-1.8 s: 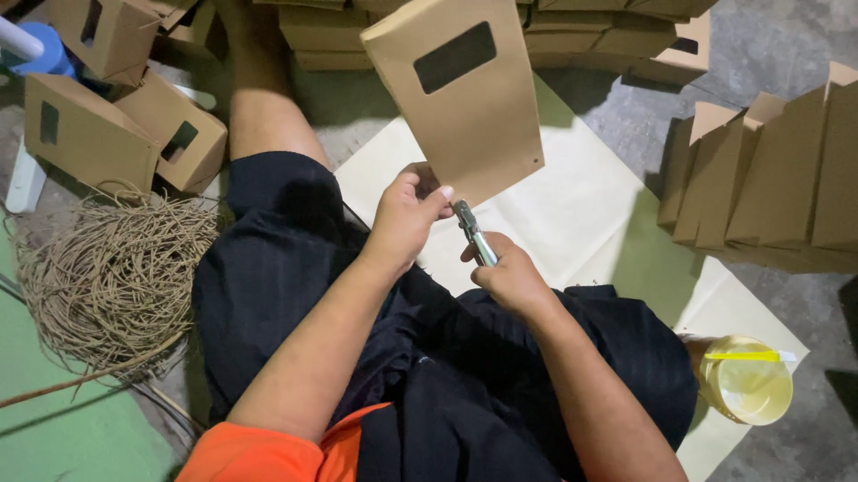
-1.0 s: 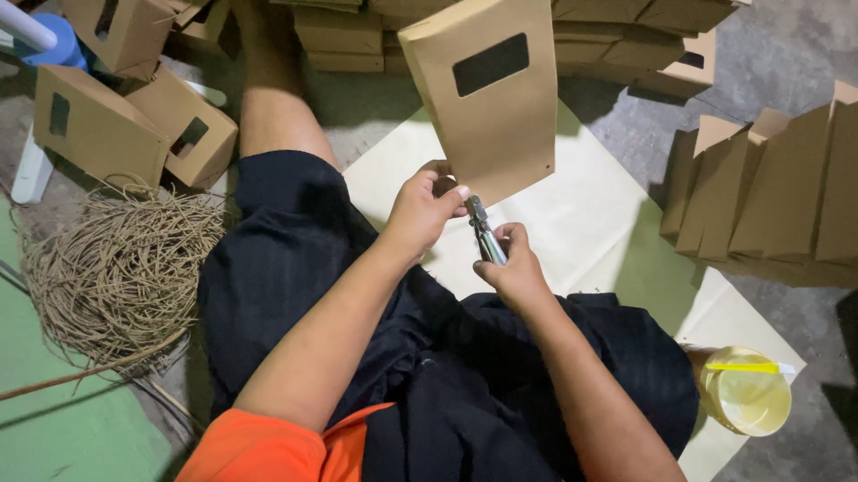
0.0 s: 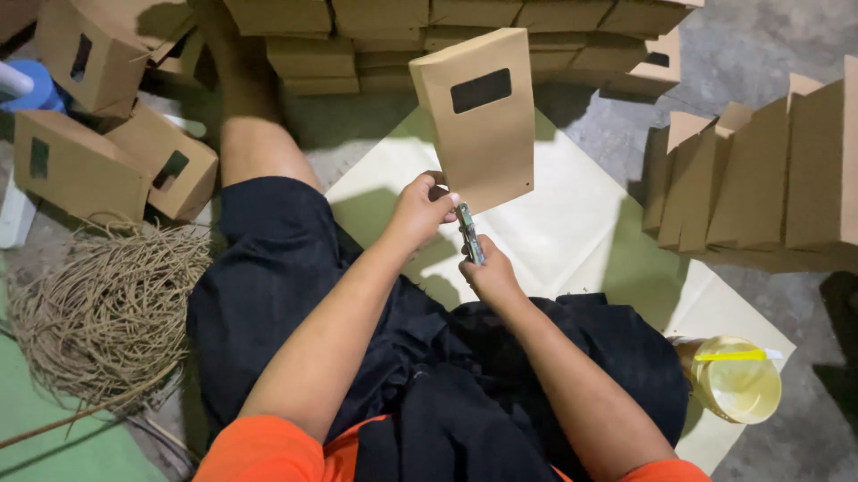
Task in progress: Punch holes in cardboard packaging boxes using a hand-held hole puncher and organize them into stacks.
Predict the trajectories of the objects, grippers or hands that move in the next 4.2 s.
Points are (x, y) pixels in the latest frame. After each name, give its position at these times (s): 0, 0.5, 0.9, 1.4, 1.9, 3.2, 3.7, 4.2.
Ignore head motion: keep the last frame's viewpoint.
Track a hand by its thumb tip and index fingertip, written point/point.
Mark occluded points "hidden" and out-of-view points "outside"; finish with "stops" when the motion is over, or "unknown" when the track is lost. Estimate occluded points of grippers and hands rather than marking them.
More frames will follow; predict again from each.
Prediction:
brown cardboard box with window: (479, 118) (495, 98) (440, 94) (434, 107) (446, 142) outside (689, 19) (663, 52)
metal hand-held hole puncher: (469, 234) (503, 229) (644, 277) (617, 277) (498, 233) (483, 236) stops
left hand: (455, 197)/(452, 182) (478, 183)/(474, 171) (448, 175)/(439, 165) (436, 195)/(425, 179) (425, 228)/(423, 212) (444, 215)/(435, 186) (452, 219)/(444, 187) (448, 229)/(437, 199)
right hand: (464, 268)/(465, 255) (496, 260)/(503, 222) (674, 302)/(684, 297) (633, 308)/(649, 283) (480, 243)/(501, 212) (770, 23)/(756, 18) (706, 60)/(713, 41) (649, 88)/(680, 84)

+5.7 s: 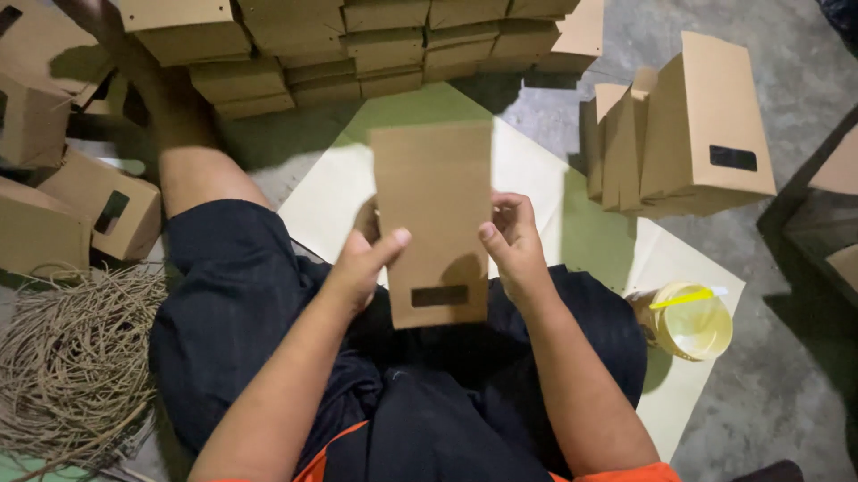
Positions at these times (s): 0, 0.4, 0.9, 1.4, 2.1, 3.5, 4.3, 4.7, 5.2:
brown cardboard box with window: (434, 225) (446, 234) (450, 227) (419, 219) (402, 271) (399, 274) (404, 271) (404, 250) (405, 252)
left hand: (408, 230)/(392, 192) (400, 219)/(389, 199) (406, 224)/(384, 188) (422, 264)/(401, 183) (422, 297)/(420, 258) (424, 282)/(427, 272) (433, 269)/(426, 270) (406, 249)/(404, 259) (421, 248)/(411, 263)
right hand: (483, 224)/(494, 201) (494, 223)/(506, 219) (490, 220)/(513, 208) (463, 260)/(476, 236) (457, 284)/(475, 268) (471, 266)/(473, 259) (460, 259)/(454, 258) (455, 258)/(458, 254) (445, 258)/(448, 257)

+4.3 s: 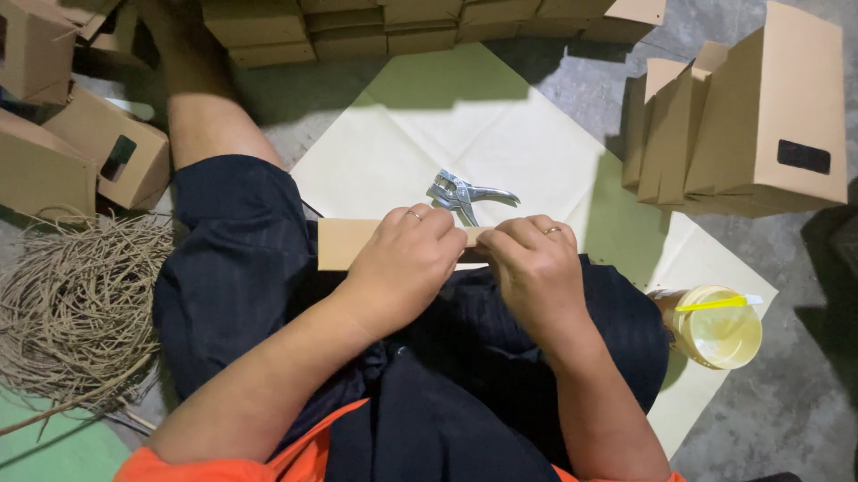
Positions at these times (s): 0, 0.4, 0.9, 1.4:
brown cardboard box with window: (422, 245) (422, 223) (422, 226) (463, 207)
left hand: (458, 248)/(449, 249) (432, 225)/(428, 236) (449, 226)/(437, 241) (403, 201)/(411, 206)
right hand: (487, 240)/(481, 239) (484, 240)/(487, 235) (474, 239)/(477, 238) (501, 239)/(522, 180)

